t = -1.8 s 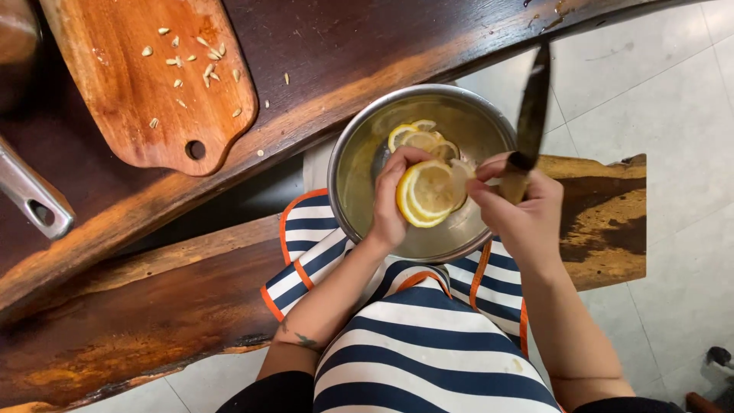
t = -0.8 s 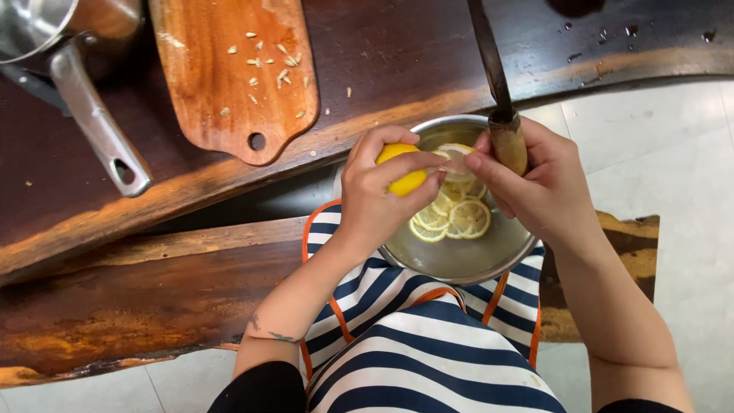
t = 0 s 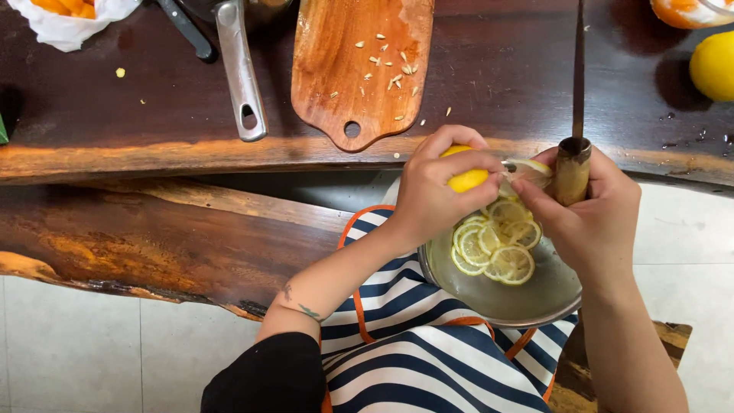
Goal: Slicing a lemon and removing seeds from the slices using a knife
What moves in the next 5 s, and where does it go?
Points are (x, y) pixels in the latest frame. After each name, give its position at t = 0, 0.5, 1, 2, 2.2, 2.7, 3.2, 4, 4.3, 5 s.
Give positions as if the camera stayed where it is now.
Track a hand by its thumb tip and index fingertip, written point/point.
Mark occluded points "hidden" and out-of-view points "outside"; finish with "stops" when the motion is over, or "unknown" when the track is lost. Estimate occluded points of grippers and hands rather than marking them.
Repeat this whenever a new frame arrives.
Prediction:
lemon half: (463, 170) (415, 134) (366, 83) (373, 83) (374, 83) (376, 86) (381, 84) (377, 78) (384, 78) (383, 75)
wooden-handled slotted knife: (576, 120) (599, 113) (554, 218) (398, 36) (388, 44) (380, 46) (381, 40) (381, 37) (384, 37) (375, 37)
thin lemon slice: (522, 176) (528, 172) (527, 237) hidden hidden hidden hidden hidden hidden hidden
left hand: (494, 174)/(497, 171) (454, 125)/(454, 118) (349, 35)/(380, 20) (364, 36)/(375, 27) (366, 38)/(372, 34) (372, 41)/(394, 39) (370, 38)/(381, 34) (371, 30)/(377, 33) (372, 28)/(377, 31) (369, 21)/(373, 13)
right hand: (516, 181)/(542, 173) (528, 179)/(556, 157) (550, 258)/(546, 246) (396, 95)/(396, 80) (390, 101)/(391, 80) (374, 119)/(396, 85) (379, 119)/(396, 66) (378, 111)/(397, 70) (383, 109)/(397, 50) (383, 103)/(395, 51)

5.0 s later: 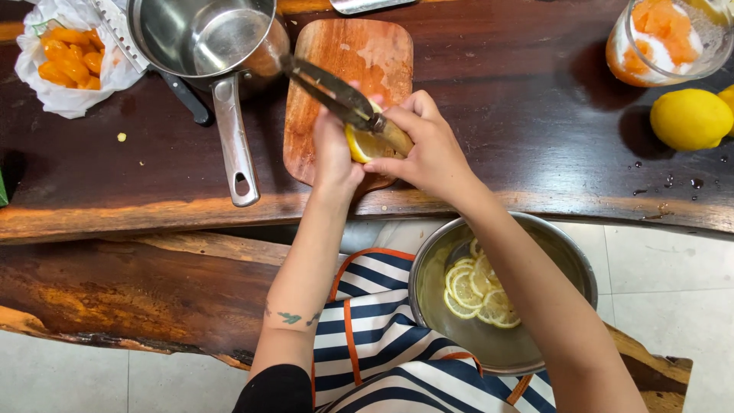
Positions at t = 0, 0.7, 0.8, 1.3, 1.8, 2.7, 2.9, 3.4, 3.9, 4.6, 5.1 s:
lemon half: (367, 139) (355, 129) (355, 129) (371, 135) (497, 220) (511, 252) (506, 250) (508, 251) (502, 249) (503, 258) (495, 251)
wooden-handled slotted knife: (357, 111) (415, 79) (418, 79) (428, 100) (501, 275) (509, 295) (508, 293) (517, 280) (511, 270) (523, 260) (532, 265)
left hand: (352, 94)/(355, 86) (338, 91)/(352, 96) (333, 91)/(352, 100) (335, 108)/(367, 113) (462, 196)/(488, 195) (478, 229)/(500, 227) (473, 232)/(494, 228) (476, 233)/(491, 237) (469, 232)/(486, 236) (478, 234)/(487, 237) (473, 228)/(488, 230)
right hand: (367, 167)/(376, 122) (412, 133)/(410, 114) (412, 131)/(409, 107) (424, 144)/(433, 116) (516, 309)/(525, 271) (522, 334)/(532, 298) (521, 331)/(530, 296) (524, 319)/(538, 286) (521, 313)/(536, 282) (530, 301)/(546, 270) (538, 309)/(554, 278)

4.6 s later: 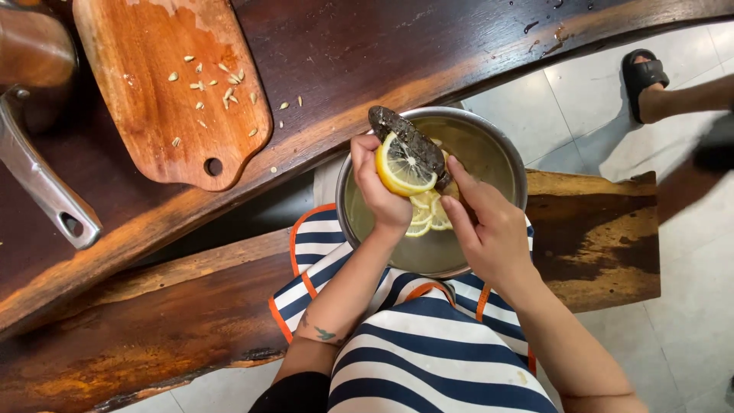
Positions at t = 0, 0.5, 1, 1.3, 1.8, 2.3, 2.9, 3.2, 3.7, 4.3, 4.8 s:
lemon half: (405, 166) (396, 162) (402, 165) (435, 191) (420, 175) (415, 171) (428, 173) (407, 165) (308, 167) (204, 143) (199, 141)
wooden-handled slotted knife: (424, 159) (437, 161) (444, 149) (488, 131) (555, 104) (604, 99) (584, 88) (555, 73) (386, 30) outside outside
thin lemon slice: (408, 162) (402, 158) (407, 160) (441, 183) (454, 166) (497, 164) (480, 167) (454, 159) (341, 141) (194, 111) (184, 112)
left hand: (369, 153)/(382, 152) (362, 149)/(381, 143) (366, 151)/(390, 151) (403, 159)/(430, 159) (398, 142)/(437, 129) (398, 150)/(427, 136) (455, 174)/(464, 155) (441, 160)/(439, 150) (327, 144)/(343, 137) (237, 126)/(227, 114) (224, 122)/(225, 114)
right hand: (446, 199)/(449, 159) (459, 203)/(463, 164) (467, 192)/(472, 154) (495, 166)/(480, 147) (484, 168)/(496, 158) (529, 160)/(536, 162) (514, 157)/(521, 156) (483, 152)/(494, 148) (356, 135)/(369, 86) (233, 111)/(226, 54) (228, 107)/(228, 54)

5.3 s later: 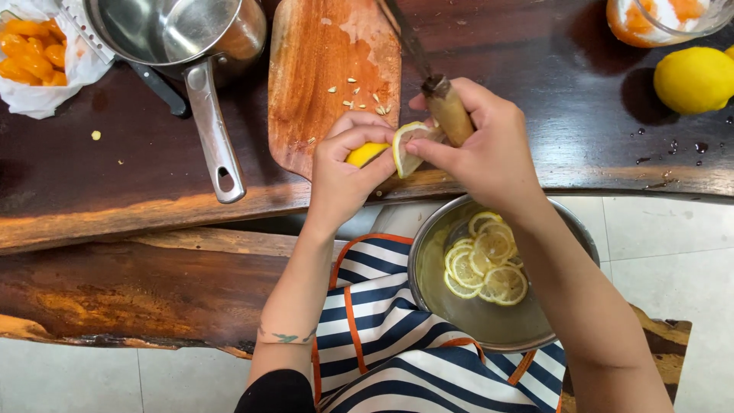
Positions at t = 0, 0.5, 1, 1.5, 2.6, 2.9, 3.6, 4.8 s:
lemon half: (367, 155) (364, 148) (332, 120) (342, 114) (353, 108) (351, 110) (344, 102) (357, 106)
wooden-handled slotted knife: (425, 71) (422, 66) (487, 245) (380, 98) (339, 80) (344, 73) (330, 77) (382, 123)
thin lemon slice: (414, 148) (410, 141) (502, 283) (478, 279) hidden hidden hidden hidden
left hand: (402, 148)/(399, 142) (394, 140)/(391, 137) (302, 84)/(318, 64) (305, 91)/(308, 84) (324, 97)/(322, 88) (318, 95)/(314, 85) (306, 84)/(308, 80) (304, 99)/(320, 76)
right hand: (405, 145)/(415, 108) (404, 140)/(413, 103) (514, 285)/(522, 266) (382, 160)/(382, 131) (357, 145)/(360, 135) (349, 141)/(354, 117) (344, 130)/(366, 123) (421, 167)/(429, 121)

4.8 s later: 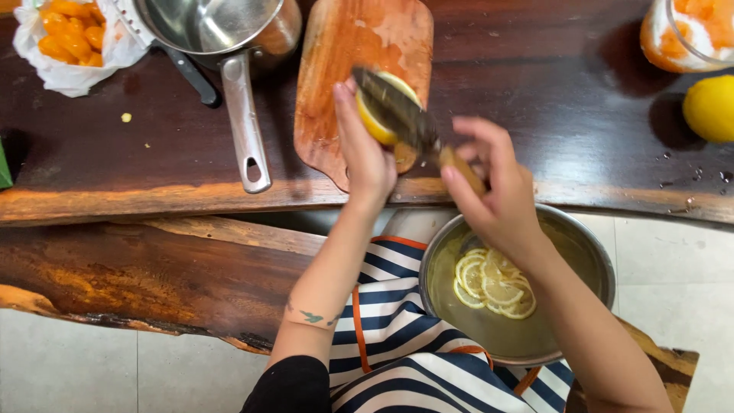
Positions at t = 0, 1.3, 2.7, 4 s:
lemon half: (385, 108) (473, 146) (475, 159) (461, 161)
wooden-handled slotted knife: (413, 126) (498, 201) (497, 200) (500, 185)
left hand: (336, 97)/(352, 76) (445, 120)/(480, 110) (438, 143)/(460, 139) (420, 150)/(441, 147)
right hand: (447, 173)/(460, 127) (526, 246)/(535, 235) (518, 241)/(528, 232) (518, 222)/(528, 214)

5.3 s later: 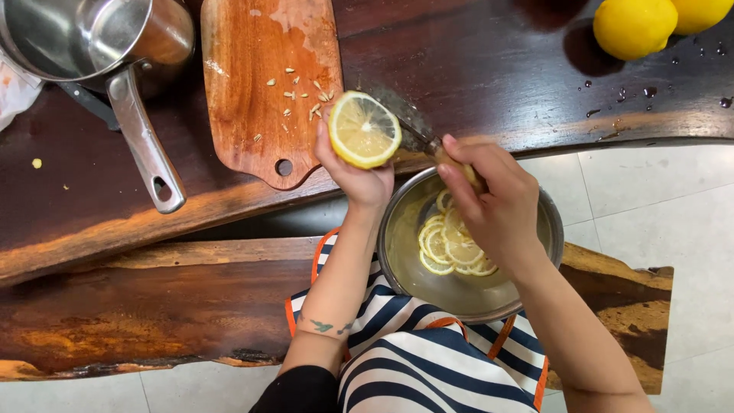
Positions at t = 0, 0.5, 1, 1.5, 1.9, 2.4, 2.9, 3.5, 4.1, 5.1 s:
lemon half: (364, 133) (401, 163) (396, 161) (372, 141) (326, 120) (299, 95) (309, 95) (305, 89) (295, 88) (303, 83)
wooden-handled slotted knife: (420, 134) (469, 99) (522, 209) (390, 104) (319, 76) (302, 51) (279, 72) (286, 71) (290, 72) (338, 125)
thin lemon slice: (367, 127) (416, 155) (496, 246) (458, 236) stops
left hand: (316, 128)/(340, 112) (366, 139)/(403, 126) (362, 136)/(400, 133) (334, 124)/(369, 116) (286, 101)/(321, 97) (257, 86)/(289, 77) (269, 86)/(298, 65) (269, 84)/(295, 70) (252, 74)/(286, 66) (252, 73)/(287, 51)
right hand: (439, 162)/(443, 151) (436, 148)/(451, 137) (510, 250)/(514, 253) (377, 186)/(397, 129) (331, 162)/(344, 94) (299, 138)/(313, 87) (305, 133)/(301, 92) (304, 127)/(313, 110) (308, 122)/(314, 110) (380, 158)/(369, 121)

